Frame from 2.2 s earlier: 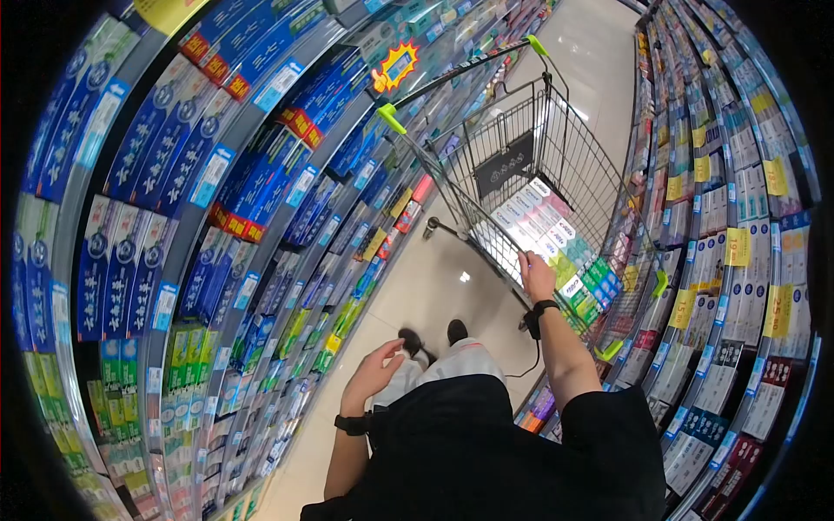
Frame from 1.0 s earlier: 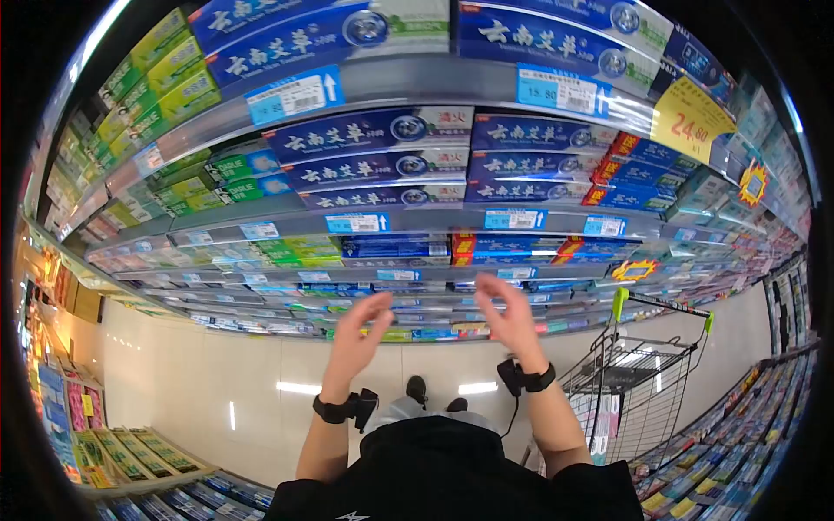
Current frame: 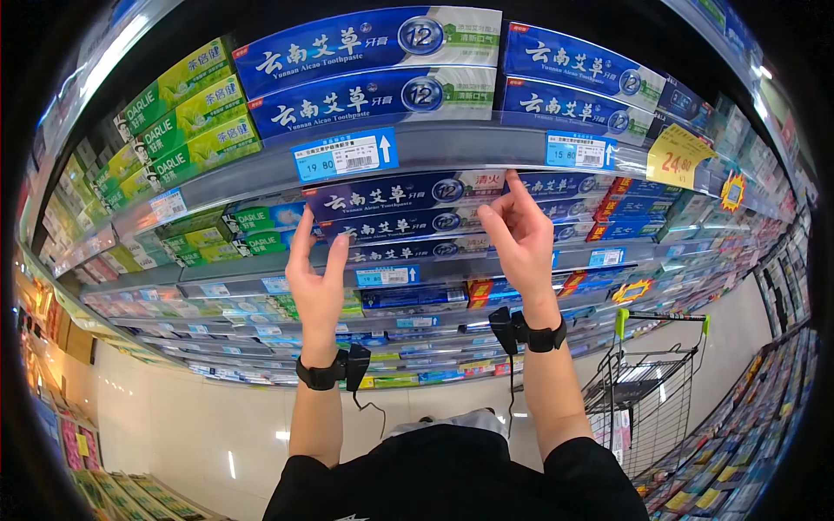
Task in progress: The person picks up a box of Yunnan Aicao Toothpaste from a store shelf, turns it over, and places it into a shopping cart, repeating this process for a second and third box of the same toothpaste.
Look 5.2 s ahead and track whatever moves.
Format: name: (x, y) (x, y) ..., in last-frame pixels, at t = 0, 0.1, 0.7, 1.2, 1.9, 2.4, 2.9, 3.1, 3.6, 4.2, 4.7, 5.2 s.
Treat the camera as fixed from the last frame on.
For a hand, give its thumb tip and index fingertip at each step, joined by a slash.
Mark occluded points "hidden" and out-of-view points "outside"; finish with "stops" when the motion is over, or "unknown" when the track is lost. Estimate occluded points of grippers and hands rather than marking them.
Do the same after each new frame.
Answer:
blue Yunnan Aicao toothpaste box: (404, 194) (406, 202) (416, 298) (434, 315) (453, 313) (479, 320) (437, 324) (423, 323) (412, 354) (430, 399) (412, 366) (400, 332)
left hand: (345, 237)/(314, 208) (338, 243)/(310, 215) (332, 334)/(312, 291) (343, 341)/(338, 312) (354, 347)/(354, 320) (383, 357)/(382, 332) (336, 354)/(338, 327) (337, 353)/(329, 326) (394, 366)/(393, 330) (429, 399)/(415, 351) (431, 393)/(392, 333) (354, 356)/(309, 317)
right hand: (483, 211)/(506, 169) (487, 218)/(508, 173) (518, 316)/(530, 267) (526, 330)/(541, 278) (535, 321)/(544, 272) (550, 325)/(559, 277) (515, 337)/(531, 283) (497, 342)/(509, 294) (451, 395)/(481, 336) (443, 345)/(415, 334) (438, 343)/(417, 347) (497, 328)/(481, 308)

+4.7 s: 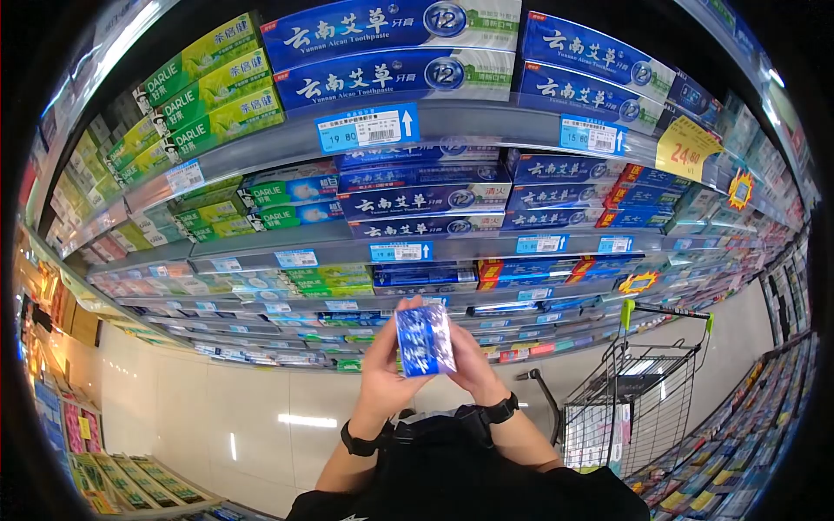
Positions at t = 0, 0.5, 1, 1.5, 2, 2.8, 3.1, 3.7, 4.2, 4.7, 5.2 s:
blue Yunnan Aicao toothpaste box: (424, 340) (413, 305) (420, 301) (419, 300) (427, 326) (429, 339) (415, 321) (417, 304) (436, 306) (424, 300) (424, 303)
left hand: (442, 366)/(406, 304) (367, 327)/(323, 288) (369, 325)/(333, 294) (393, 325)/(357, 293) (413, 344)/(395, 300) (443, 345)/(414, 303) (423, 348)/(367, 303) (350, 323)/(337, 295) (360, 332)/(355, 302) (346, 324)/(350, 310) (329, 319)/(354, 330)
right hand: (448, 319)/(428, 323) (508, 305)/(493, 285) (511, 316)/(489, 282) (496, 311)/(478, 292) (469, 335)/(457, 311) (445, 318)/(429, 325) (467, 315)/(457, 303) (496, 321)/(498, 284) (508, 324)/(512, 281) (498, 317)/(499, 294) (498, 311)/(498, 301)

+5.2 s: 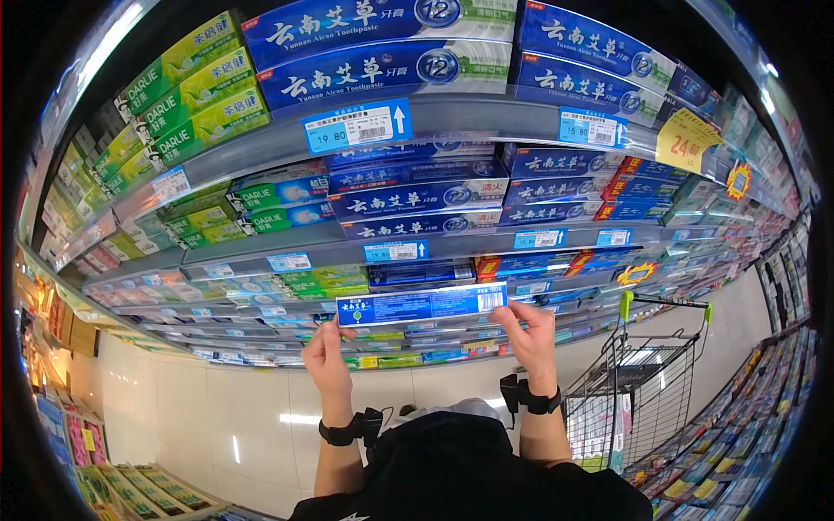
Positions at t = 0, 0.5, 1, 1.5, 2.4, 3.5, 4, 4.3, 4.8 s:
blue Yunnan Aicao toothpaste box: (422, 305) (420, 315) (442, 347) (610, 391) (662, 409) (614, 410) (605, 420) (584, 421) (578, 420)
left hand: (325, 325)/(351, 335) (323, 332)/(337, 326) (369, 339)/(370, 330) (563, 388)/(560, 368) (652, 387)/(649, 377) (607, 409)/(606, 401) (604, 403)/(598, 403) (587, 404)/(582, 403) (586, 405)/(581, 403)
right hand: (498, 310)/(498, 300) (504, 327)/(500, 309) (516, 366)/(522, 347) (651, 419)/(656, 403) (675, 433)/(672, 439) (628, 415)/(625, 414) (609, 437)/(605, 437) (588, 440)/(587, 440) (580, 443)/(577, 442)

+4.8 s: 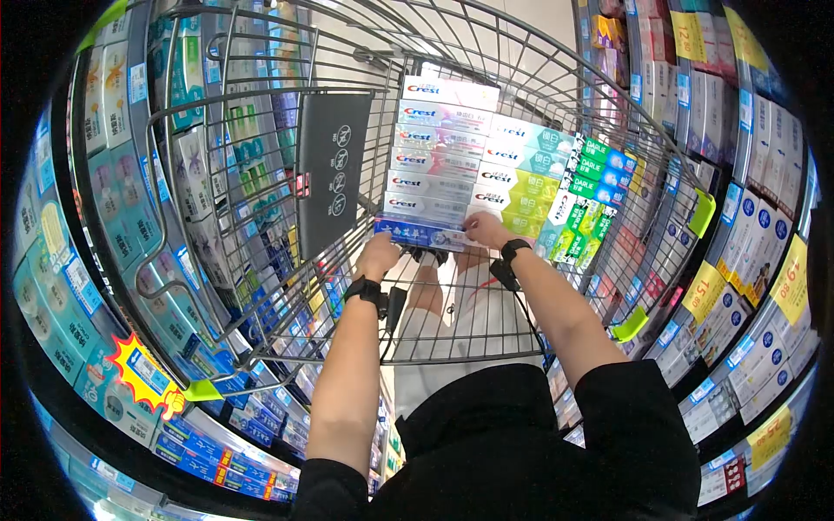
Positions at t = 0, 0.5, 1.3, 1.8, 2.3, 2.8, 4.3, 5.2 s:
left hand: (390, 248)/(389, 237) (352, 282)/(349, 249) (322, 513)/(313, 508) outside outside outside outside outside
right hand: (468, 233)/(465, 227) (494, 193)/(482, 183) (311, 508)/(301, 501) outside outside outside outside outside

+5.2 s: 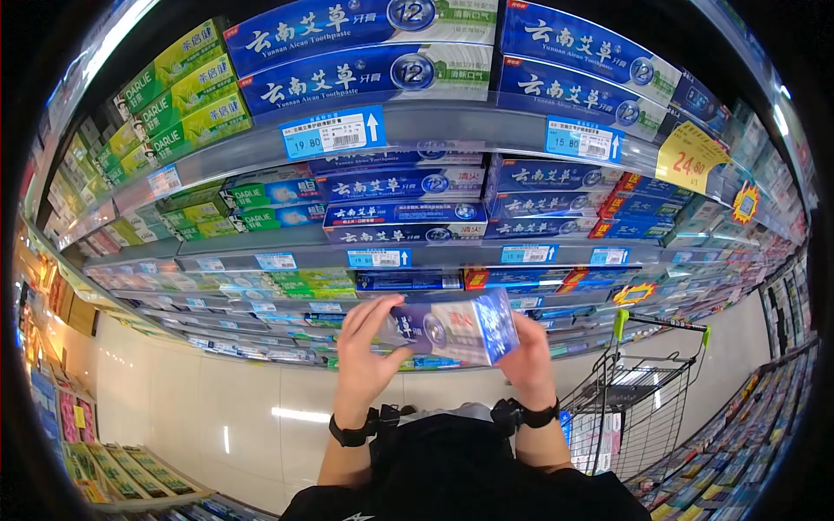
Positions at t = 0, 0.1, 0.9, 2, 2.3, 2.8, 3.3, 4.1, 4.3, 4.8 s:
blue Yunnan Aicao toothpaste box: (446, 326) (443, 327) (436, 319) (433, 301) (429, 302) (448, 326) (447, 337) (420, 308) (426, 298) (425, 301)
left hand: (407, 347)/(400, 301) (418, 347)/(406, 300) (438, 347)/(422, 302) (369, 323)/(343, 290) (384, 323)/(353, 289) (429, 345)/(424, 302) (438, 354)/(420, 305) (416, 334)/(382, 294) (379, 323)/(351, 289) (335, 314)/(335, 292)
right hand: (509, 341)/(499, 296) (483, 314)/(463, 297) (459, 316)/(439, 317) (522, 314)/(499, 288) (502, 318)/(485, 295) (500, 333)/(479, 309) (449, 322)/(438, 330) (469, 310)/(454, 306) (499, 304)/(484, 296) (510, 310)/(514, 280)

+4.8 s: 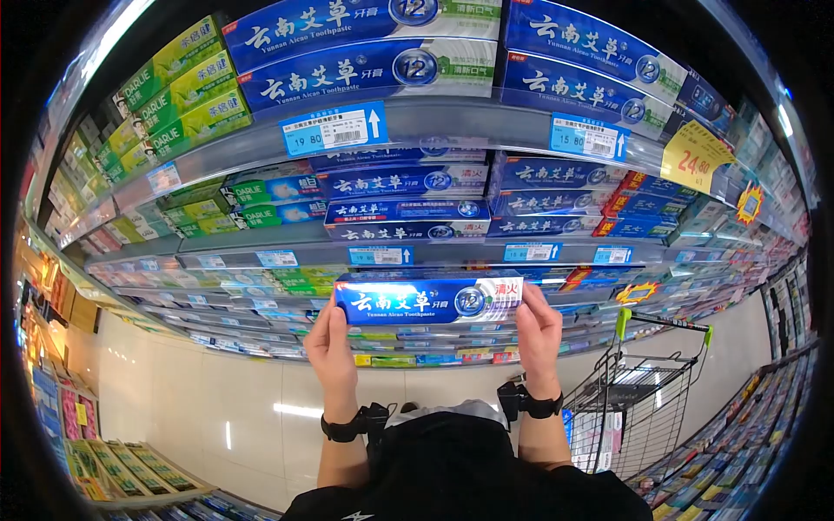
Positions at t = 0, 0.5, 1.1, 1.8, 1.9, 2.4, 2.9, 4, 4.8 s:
blue Yunnan Aicao toothpaste box: (427, 300) (433, 302) (427, 301) (428, 312) (431, 316) (423, 303) (417, 296) (481, 344) (652, 446)
left hand: (336, 312)/(336, 290) (345, 315)/(343, 297) (346, 320)/(333, 296) (337, 333)/(329, 305) (342, 328)/(337, 304) (340, 323)/(338, 303) (331, 320)/(337, 304) (413, 324)/(414, 313) (647, 424)/(640, 419)
right hand: (513, 309)/(517, 279) (513, 310)/(519, 285) (512, 316)/(519, 295) (520, 324)/(516, 298) (520, 325)/(518, 294) (509, 314)/(511, 294) (515, 317)/(513, 294) (539, 379)/(549, 362) (661, 466)/(658, 465)

